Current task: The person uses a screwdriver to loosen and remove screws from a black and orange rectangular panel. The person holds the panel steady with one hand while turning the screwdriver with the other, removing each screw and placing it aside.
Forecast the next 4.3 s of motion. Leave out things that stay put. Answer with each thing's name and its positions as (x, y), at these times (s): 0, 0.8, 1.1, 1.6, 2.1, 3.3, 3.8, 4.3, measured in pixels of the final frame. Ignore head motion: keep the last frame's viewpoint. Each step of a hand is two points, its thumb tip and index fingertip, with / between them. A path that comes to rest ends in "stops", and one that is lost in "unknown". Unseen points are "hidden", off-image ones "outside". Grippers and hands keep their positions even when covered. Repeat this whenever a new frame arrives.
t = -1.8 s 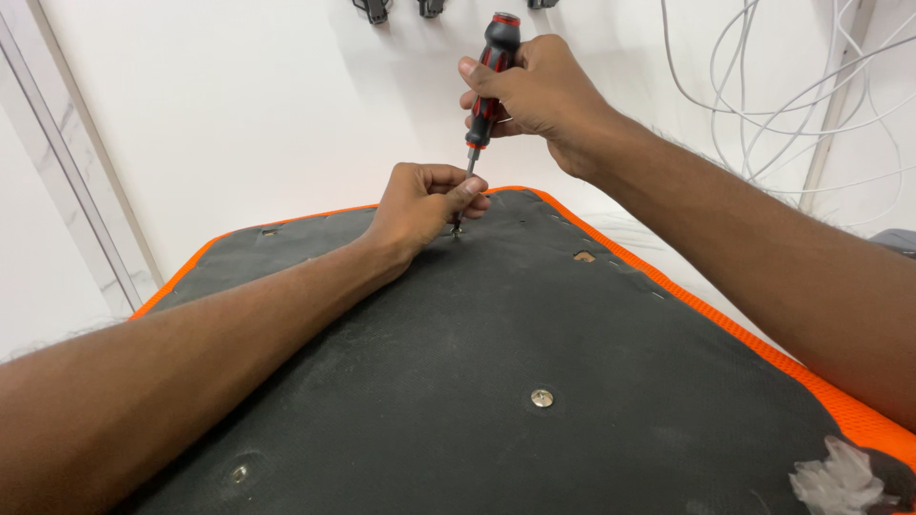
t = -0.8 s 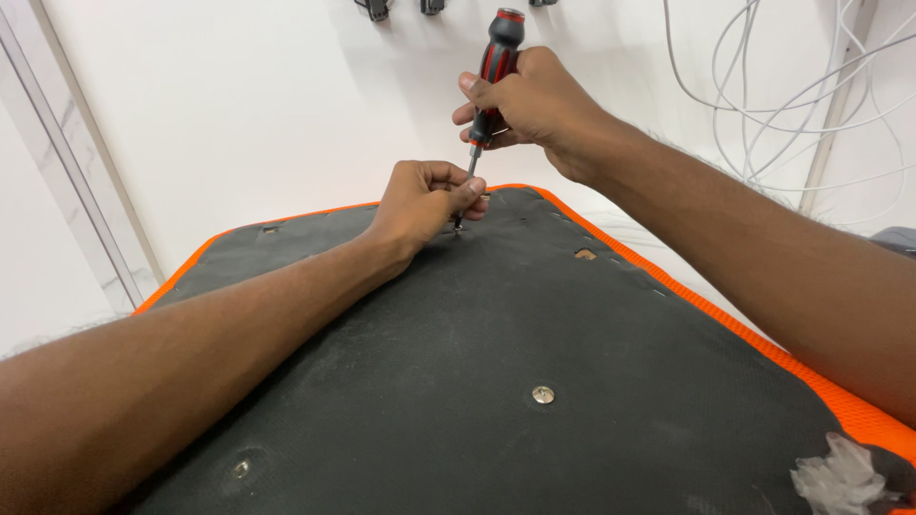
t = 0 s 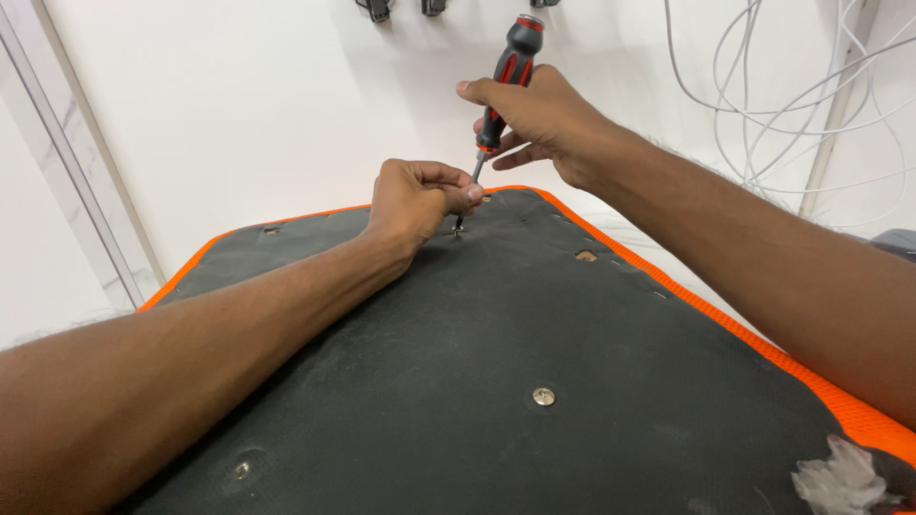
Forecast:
left hand: (479, 196)/(470, 189) (473, 180)/(477, 180) (479, 188)/(468, 187) (475, 180)/(481, 181) (479, 188)/(466, 189) (472, 175)/(487, 186) (477, 189)/(468, 186) (474, 179)/(483, 181)
right hand: (463, 92)/(480, 120) (475, 97)/(472, 102) (460, 89)/(469, 99) (474, 86)/(479, 98) (474, 70)/(482, 96) (474, 83)/(478, 103) (468, 80)/(475, 100) (481, 79)/(485, 90)

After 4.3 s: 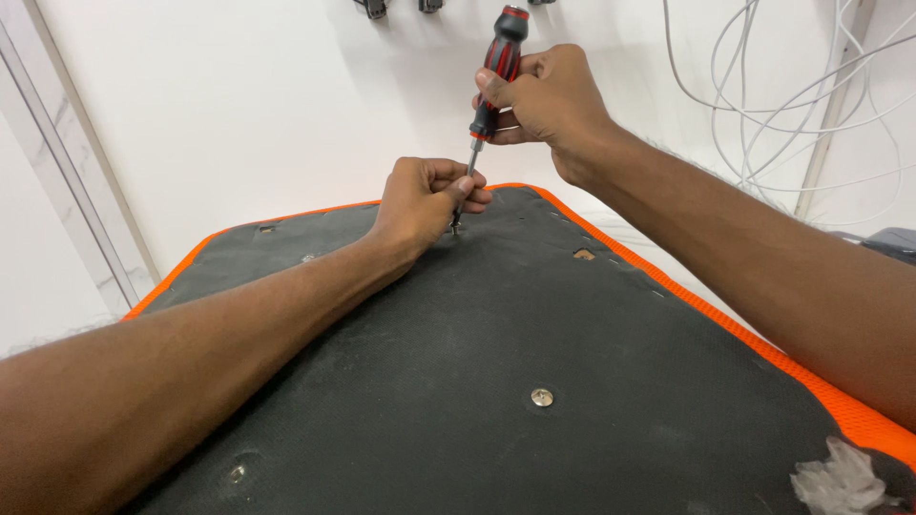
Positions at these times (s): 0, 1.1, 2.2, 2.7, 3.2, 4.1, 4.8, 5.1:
red and black screwdriver: (487, 116) (479, 112) (481, 112) (478, 111) (479, 113) (462, 109) stops
right hand: (480, 77)/(483, 88) (465, 80)/(468, 96) (469, 80)/(462, 110) (457, 84)/(461, 111) (480, 97)/(477, 98) (462, 104)/(451, 97) (458, 90)/(454, 91) (470, 93)/(453, 78)

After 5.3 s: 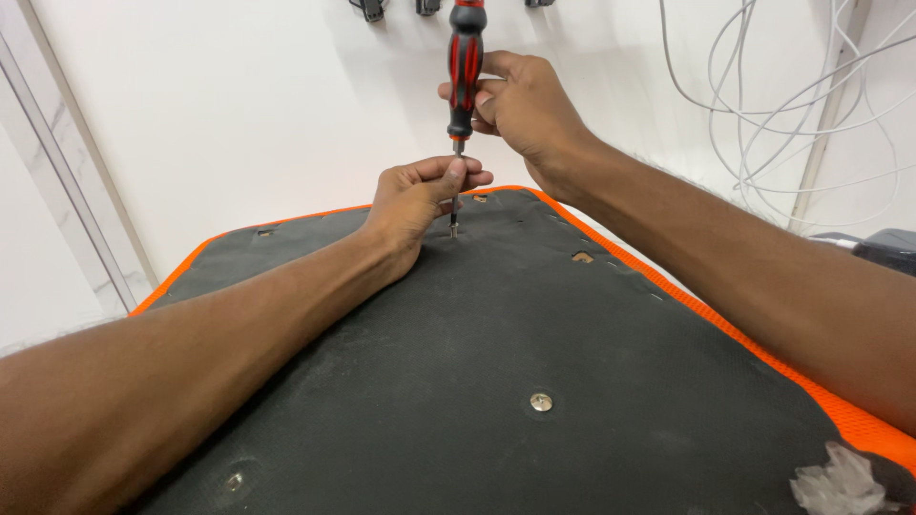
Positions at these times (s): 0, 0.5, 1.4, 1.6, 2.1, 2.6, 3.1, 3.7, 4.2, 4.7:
red and black screwdriver: (461, 110) (438, 111) (462, 111) (466, 112) (457, 112) (461, 113) (470, 114) (469, 112) (461, 112) (458, 113)
right hand: (486, 111)/(459, 67) (434, 103)/(453, 88) (448, 96)/(450, 99) (458, 96)/(458, 97) (465, 97)/(449, 91) (464, 101)/(454, 82) (450, 90)/(458, 80) (452, 79)/(456, 86) (463, 84)/(455, 68) (458, 90)/(453, 68)

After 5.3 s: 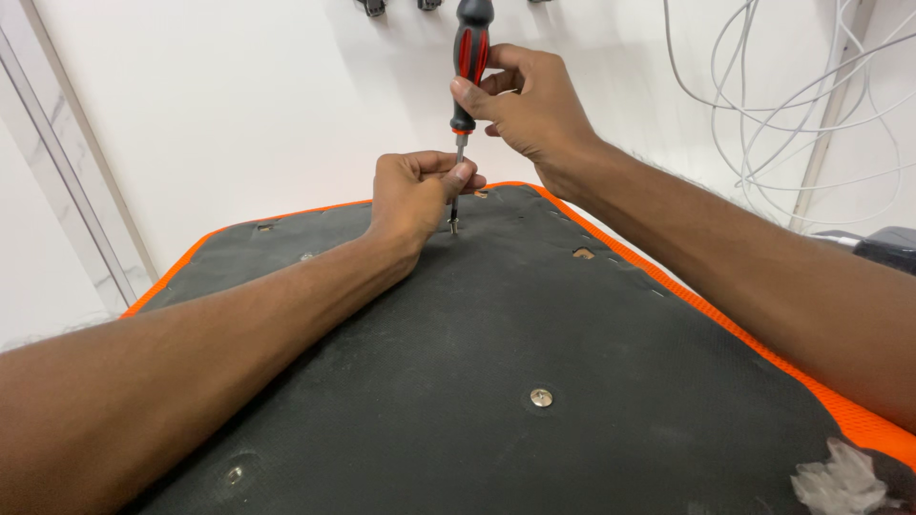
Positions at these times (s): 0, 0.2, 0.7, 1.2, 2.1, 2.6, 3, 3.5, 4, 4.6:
left hand: (463, 170)/(468, 168) (470, 168)/(469, 169) (476, 168)/(478, 173) (470, 158)/(481, 164) (475, 161)/(481, 176) (473, 164)/(479, 178) (472, 161)/(481, 177) stops
right hand: (455, 87)/(460, 78) (467, 89)/(464, 72) (446, 93)/(458, 78) (455, 78)/(456, 87) (476, 76)/(457, 71) (470, 77)/(454, 69) (477, 80)/(461, 75) (451, 88)/(462, 91) (471, 81)/(465, 68) (480, 91)/(457, 81)

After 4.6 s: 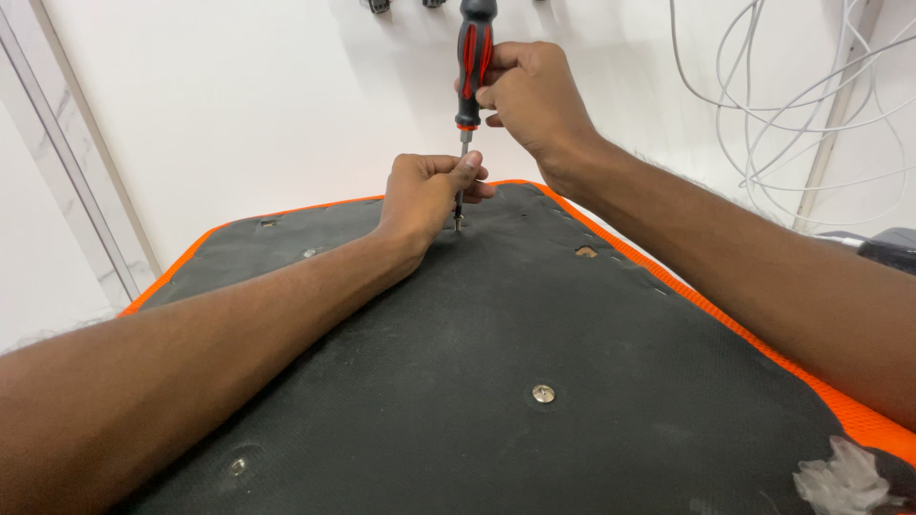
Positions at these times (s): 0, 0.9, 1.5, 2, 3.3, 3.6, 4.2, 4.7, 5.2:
red and black screwdriver: (468, 104) (479, 108) (476, 107) (476, 108) (479, 108) (480, 108) (486, 108) (475, 107) (486, 106)
left hand: (477, 154)/(483, 179) (483, 156)/(486, 186) (482, 158)/(486, 186) (485, 158)/(486, 186) (487, 160)/(487, 191) (484, 161)/(486, 193) (473, 172)/(482, 180) (476, 174)/(473, 177) (485, 172)/(474, 180)
right hand: (482, 90)/(459, 79) (462, 94)/(475, 91) (458, 80)/(470, 75) (463, 81)/(469, 74) (476, 88)/(483, 58) (492, 88)/(483, 60) (470, 66)/(475, 78) (475, 77)/(470, 76) (475, 65)/(474, 75)

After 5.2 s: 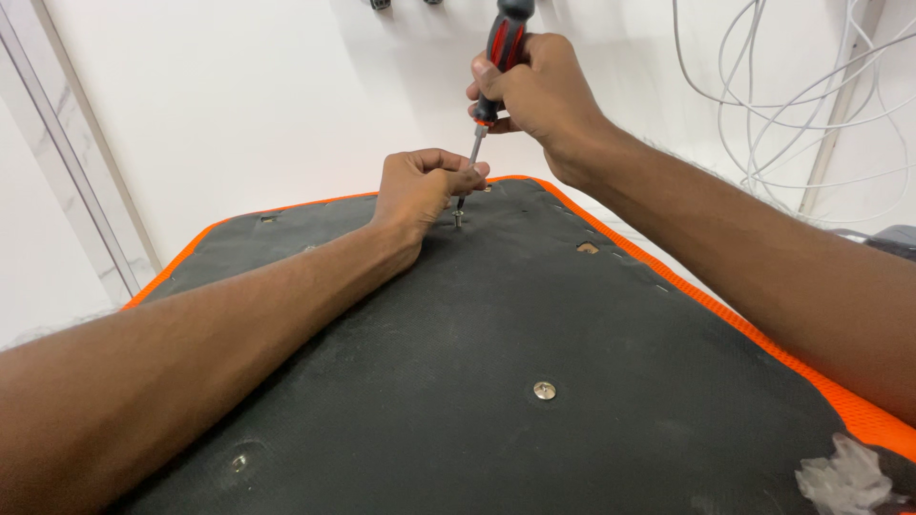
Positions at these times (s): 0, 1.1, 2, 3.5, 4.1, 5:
red and black screwdriver: (488, 104) (505, 116) (555, 165) (530, 115) (539, 145) (538, 169)
silver screw: (459, 219) hidden (289, 225) (360, 208) (375, 222) (399, 241)
black and orange panel: (454, 348) (454, 348) (454, 348) (531, 338) (548, 334) (549, 327)
left hand: (487, 171)/(476, 178) (460, 224)/(424, 234) (299, 202)/(292, 225) (370, 188)/(365, 210) (406, 242)/(404, 240) (390, 115)/(397, 112)
right hand: (477, 63)/(477, 73) (485, 88)/(498, 99) (568, 124)/(564, 148) (519, 76)/(524, 99) (536, 111)/(538, 134) (544, 134)/(540, 165)

